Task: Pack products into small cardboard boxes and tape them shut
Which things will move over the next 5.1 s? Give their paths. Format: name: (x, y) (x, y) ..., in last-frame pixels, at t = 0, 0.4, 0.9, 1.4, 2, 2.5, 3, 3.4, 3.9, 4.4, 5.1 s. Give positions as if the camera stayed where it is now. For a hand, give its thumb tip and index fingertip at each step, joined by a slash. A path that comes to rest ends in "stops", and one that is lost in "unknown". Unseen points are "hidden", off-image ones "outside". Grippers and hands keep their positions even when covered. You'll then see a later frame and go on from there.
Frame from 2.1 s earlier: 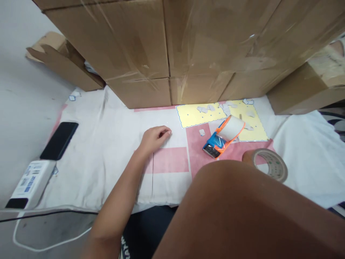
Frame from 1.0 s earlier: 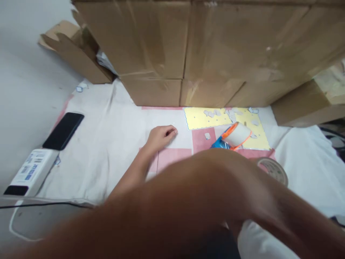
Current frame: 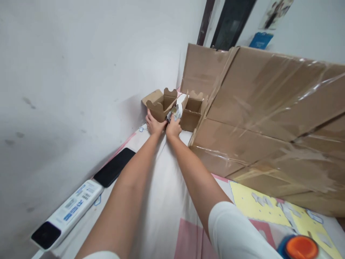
small cardboard box: (161, 106) (143, 128) (167, 207) outside outside outside outside outside outside outside hidden
white printed snack packet: (177, 109) (167, 132) (204, 238) outside hidden outside hidden hidden hidden hidden hidden
left hand: (167, 121)/(148, 110) (154, 149)/(128, 138) (168, 237)/(123, 229) outside outside outside outside outside outside outside outside
right hand: (171, 122)/(172, 115) (160, 147)/(162, 134) outside/(203, 234) outside/(235, 243) unknown

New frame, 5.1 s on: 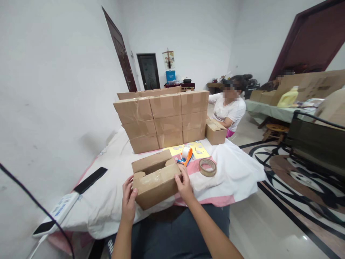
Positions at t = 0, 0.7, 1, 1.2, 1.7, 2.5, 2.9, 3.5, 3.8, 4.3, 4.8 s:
right hand: (177, 175)/(177, 164) (176, 175)/(174, 171) stops

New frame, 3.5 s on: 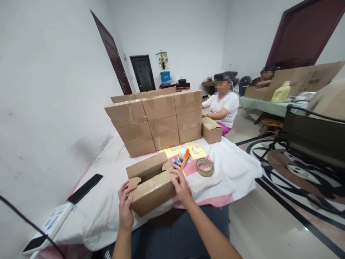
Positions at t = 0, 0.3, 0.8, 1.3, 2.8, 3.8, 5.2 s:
small cardboard box: (152, 186) (152, 186) (152, 186) (152, 186) (155, 187) (149, 177) (149, 177)
orange and blue tape dispenser: (182, 158) (182, 158) (182, 158) (182, 158) (182, 160) (184, 183) (196, 167)
left hand: (130, 195)/(135, 189) (130, 195)/(135, 189) (130, 195)/(135, 189) (127, 195)/(134, 189) (146, 191)/(142, 182) (184, 193)/(182, 191) (146, 215)/(145, 216)
right hand: (173, 178)/(170, 173) (173, 178)/(170, 173) (173, 178)/(170, 173) (173, 178)/(170, 173) (182, 157)/(181, 153) (190, 173)/(185, 180) unknown

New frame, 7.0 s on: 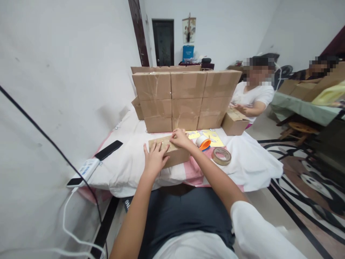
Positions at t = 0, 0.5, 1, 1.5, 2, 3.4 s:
small cardboard box: (168, 152) (171, 151) (199, 151) (245, 132) (236, 125) (236, 125)
small cardboard box: (137, 109) (137, 109) hidden hidden hidden (127, 105)
black smartphone: (109, 150) (109, 150) (109, 150) (109, 150) (113, 143) (109, 140)
left hand: (168, 156)/(169, 145) (169, 158)/(175, 147) (178, 166)/(188, 165) unknown
right hand: (170, 140)/(171, 141) (182, 154)/(182, 136) (218, 175)/(230, 154) (245, 135)/(258, 131) (212, 128)/(225, 117) (130, 108)/(129, 108)

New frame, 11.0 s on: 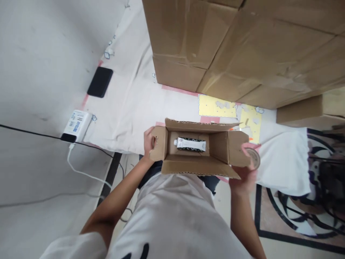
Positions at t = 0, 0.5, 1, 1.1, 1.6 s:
left hand: (158, 133)/(158, 125) (171, 162)/(175, 146) (171, 148)/(162, 125) (170, 148)/(176, 135) (171, 148)/(181, 138)
right hand: (254, 169)/(237, 147) (236, 173)/(235, 147) (230, 152)/(248, 130) (231, 153)/(232, 139) (223, 155)/(220, 145)

